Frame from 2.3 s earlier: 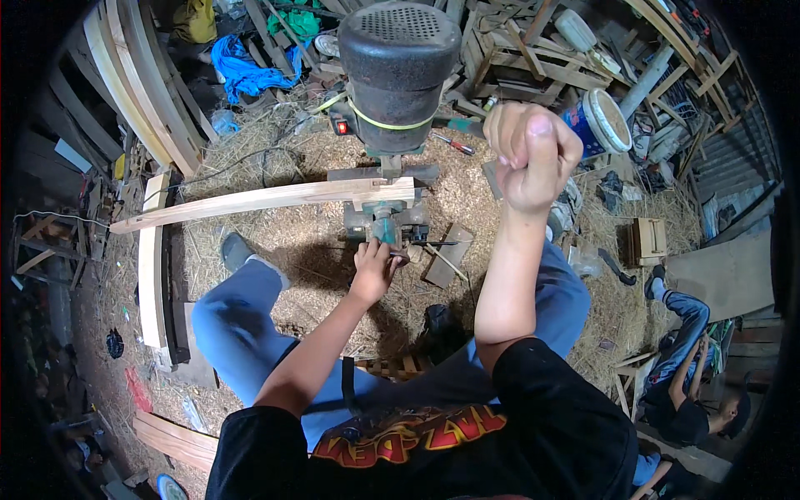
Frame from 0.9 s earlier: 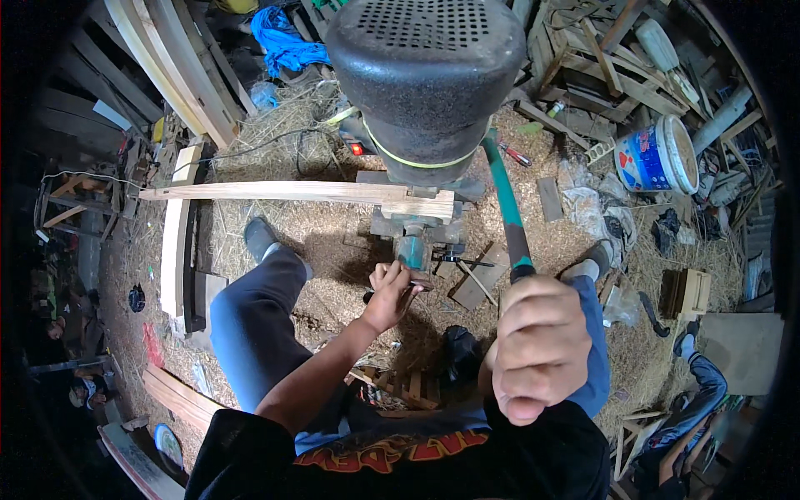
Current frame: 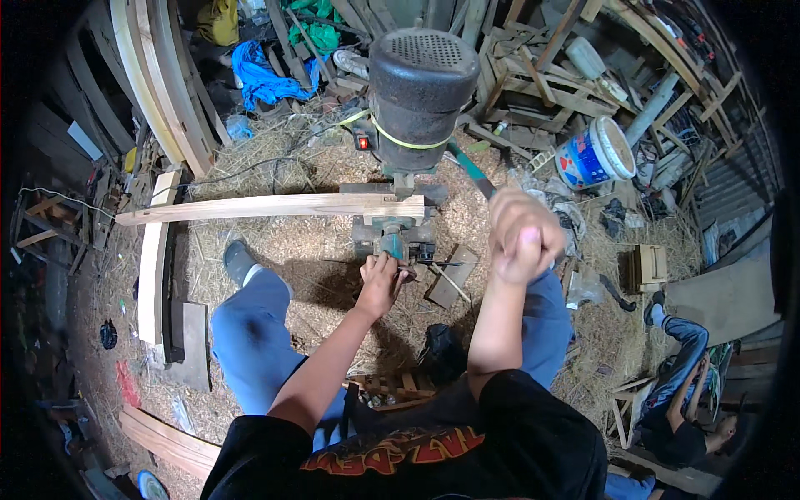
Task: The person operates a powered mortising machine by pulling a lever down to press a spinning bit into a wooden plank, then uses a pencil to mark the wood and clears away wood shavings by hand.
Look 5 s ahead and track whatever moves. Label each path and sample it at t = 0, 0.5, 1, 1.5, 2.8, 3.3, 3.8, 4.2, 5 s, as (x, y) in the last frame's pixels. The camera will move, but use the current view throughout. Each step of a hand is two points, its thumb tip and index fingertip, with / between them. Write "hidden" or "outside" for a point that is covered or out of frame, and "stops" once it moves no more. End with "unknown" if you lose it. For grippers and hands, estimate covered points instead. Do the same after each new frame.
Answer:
green machine lever with black grip: (485, 185) (489, 69) (493, 54) (493, 54) (493, 54) (492, 45) (521, 150) (510, 151) (488, 190)
left hand: (403, 274)/(400, 266) (399, 266)/(392, 261) (386, 270)/(375, 253) (372, 279)/(365, 287) (443, 92)/(443, 42) (438, 93)/(450, 45) (432, 143)/(441, 97) (414, 272)/(410, 264) (411, 281)/(409, 275)
right hand: (530, 228)/(511, 247) outside (461, 165)/(462, 152) (406, 253)/(399, 259) (482, 133)/(470, 131) outside (516, 95)/(513, 128) (519, 126)/(510, 155) (513, 287)/(495, 275)

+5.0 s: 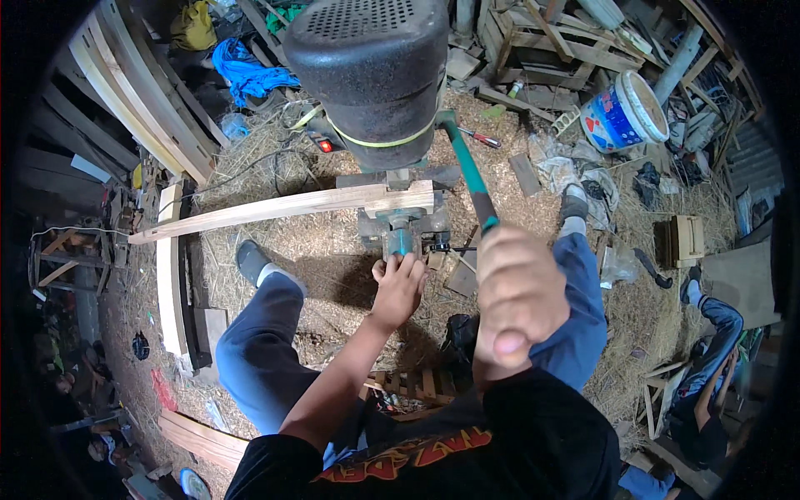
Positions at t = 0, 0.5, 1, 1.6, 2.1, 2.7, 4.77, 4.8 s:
green machine lever with black grip: (481, 200) (486, 203) (497, 49) (472, 13) (472, 13) (472, 13) (499, 158) (500, 164)
left hand: (423, 277)/(420, 271) (419, 275)/(422, 265) (424, 269)/(425, 259) (389, 274)/(376, 271) (402, 270)/(389, 270) (420, 273)/(401, 271) (425, 252)/(393, 240) (424, 254)/(391, 242)
right hand: (507, 355)/(495, 314) (516, 337)/(496, 293) (506, 61)/(503, 20) (470, 225)/(452, 221) (443, 233)/(432, 232) (466, 225)/(455, 223) (523, 122)/(505, 155) (519, 130)/(503, 163)

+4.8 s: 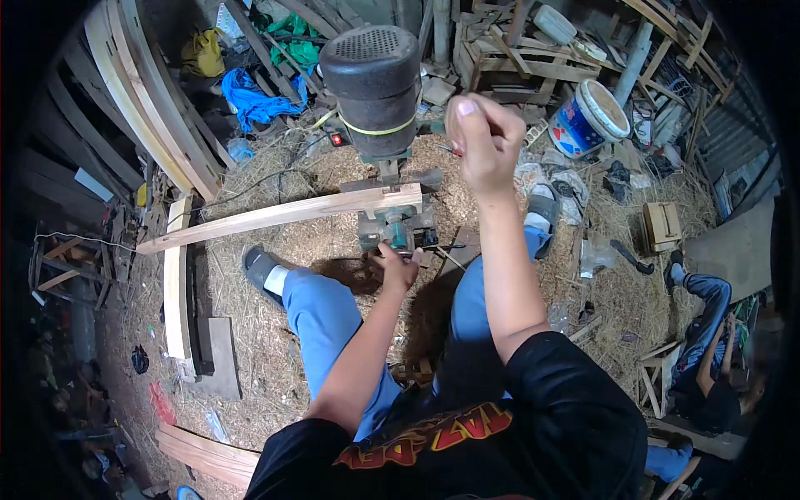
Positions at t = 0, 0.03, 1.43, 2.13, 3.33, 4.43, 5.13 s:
green machine lever with black grip: (450, 126) (451, 128) (452, 118) (403, 59) (403, 59) (403, 59) (424, 33)
metal handwheel: (399, 255) (400, 255) (400, 255) (400, 260) (402, 258) (416, 253) (399, 269)
left hand: (417, 249)/(388, 241) (416, 252)/(387, 242) (405, 247)/(392, 240) (380, 259)/(388, 249) (384, 259)/(385, 251) (399, 247)/(397, 238) (377, 78)/(369, 43)
right hand: (460, 105)/(456, 129) (458, 109)/(455, 133) (484, 110)/(469, 97) (435, 230)/(437, 227) (404, 264)/(398, 266) (432, 259)/(430, 256) outside

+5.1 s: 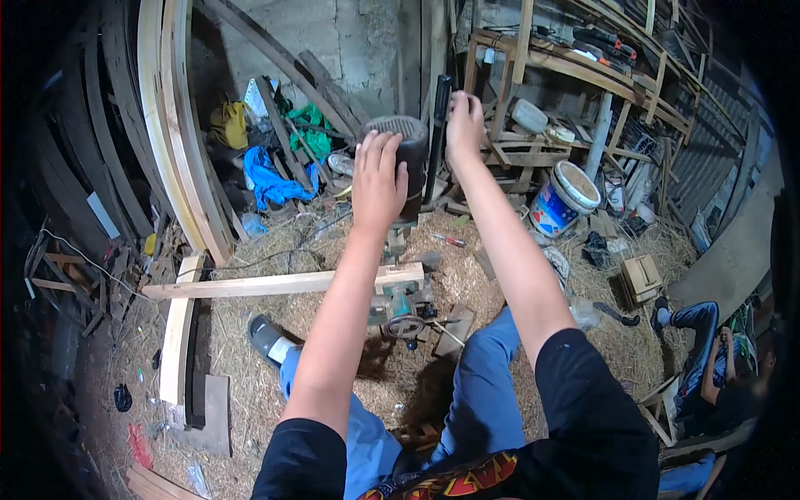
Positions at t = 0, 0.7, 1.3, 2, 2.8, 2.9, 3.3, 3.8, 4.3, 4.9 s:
green machine lever with black grip: (438, 131) (460, 155) (462, 200) (456, 224) (457, 223) (459, 200) (434, 146) stops
left hand: (401, 164)/(398, 136) (407, 168)/(407, 138) (414, 314)/(393, 307) (419, 329)/(398, 323) (410, 348)/(402, 314) (413, 348)/(403, 313) (404, 331)/(402, 315) (391, 324)/(397, 318) (393, 324)/(397, 315) (399, 316)/(399, 315)
right hand: (460, 93)/(452, 98) (451, 98)/(450, 119) (465, 172)/(460, 191) (470, 278)/(467, 281) (483, 260)/(468, 238) (483, 217)/(468, 197) (460, 163)/(455, 150) (427, 327)/(408, 334) (430, 319)/(408, 328) (419, 326)/(414, 331)

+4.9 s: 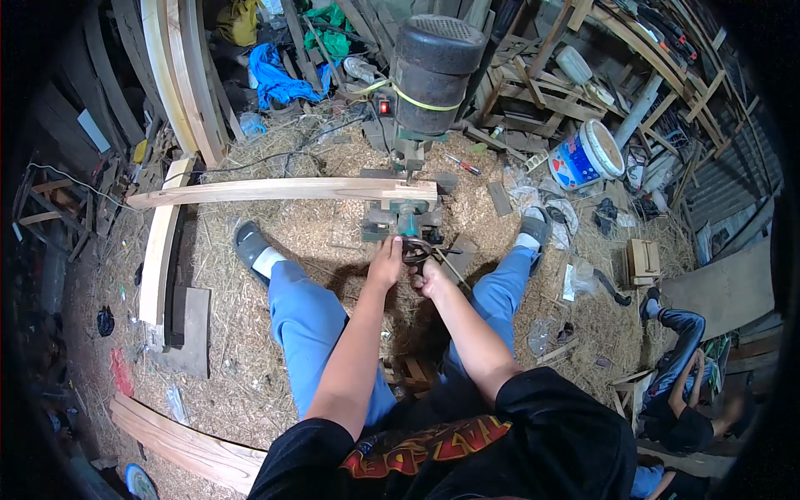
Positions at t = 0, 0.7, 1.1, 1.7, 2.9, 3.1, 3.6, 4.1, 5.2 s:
green machine lever with black grip: (492, 47) (492, 47) (492, 47) (510, 32) (528, 120) (524, 136) (496, 152) (505, 147) (485, 54)
left hand: (397, 238)/(396, 237) (398, 237)/(393, 236) (439, 199)/(429, 172) (456, 80)/(458, 35) (412, 246)/(393, 234) (414, 247)/(394, 237) (400, 260)/(402, 243) (402, 258)/(392, 236) (395, 253)/(388, 240)
right hand: (415, 251)/(410, 256) (421, 253)/(416, 259) (453, 233)/(452, 235) outside (517, 98)/(513, 134) (515, 140)/(517, 170) (502, 203)/(498, 221) (549, 189)/(498, 159) (425, 252)/(407, 257)

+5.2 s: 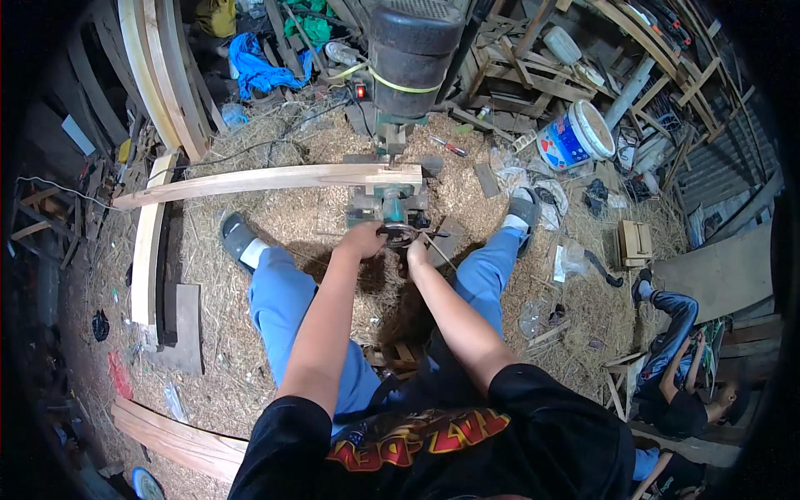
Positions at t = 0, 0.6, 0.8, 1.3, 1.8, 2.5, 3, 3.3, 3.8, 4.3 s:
green machine lever with black grip: (465, 40) (465, 40) (465, 40) (465, 40) (489, 22) (506, 106) (502, 120) (485, 148) (489, 135) (484, 37)
left hand: (385, 236)/(378, 223) (378, 235)/(384, 226) (383, 236)/(386, 224) (416, 102)/(415, 67) (436, 53)/(438, 12) (415, 87)/(427, 35) (405, 233)/(386, 223) (407, 237)/(387, 225) (401, 226)/(396, 221) (395, 213)/(380, 221)
right hand: (418, 234)/(399, 240) (416, 237)/(404, 243) (426, 233)/(409, 247) (466, 156)/(452, 162) outside (513, 71)/(503, 92) (508, 134)/(498, 148) (502, 206)/(488, 207) (524, 182)/(497, 151) (499, 66)/(492, 54)

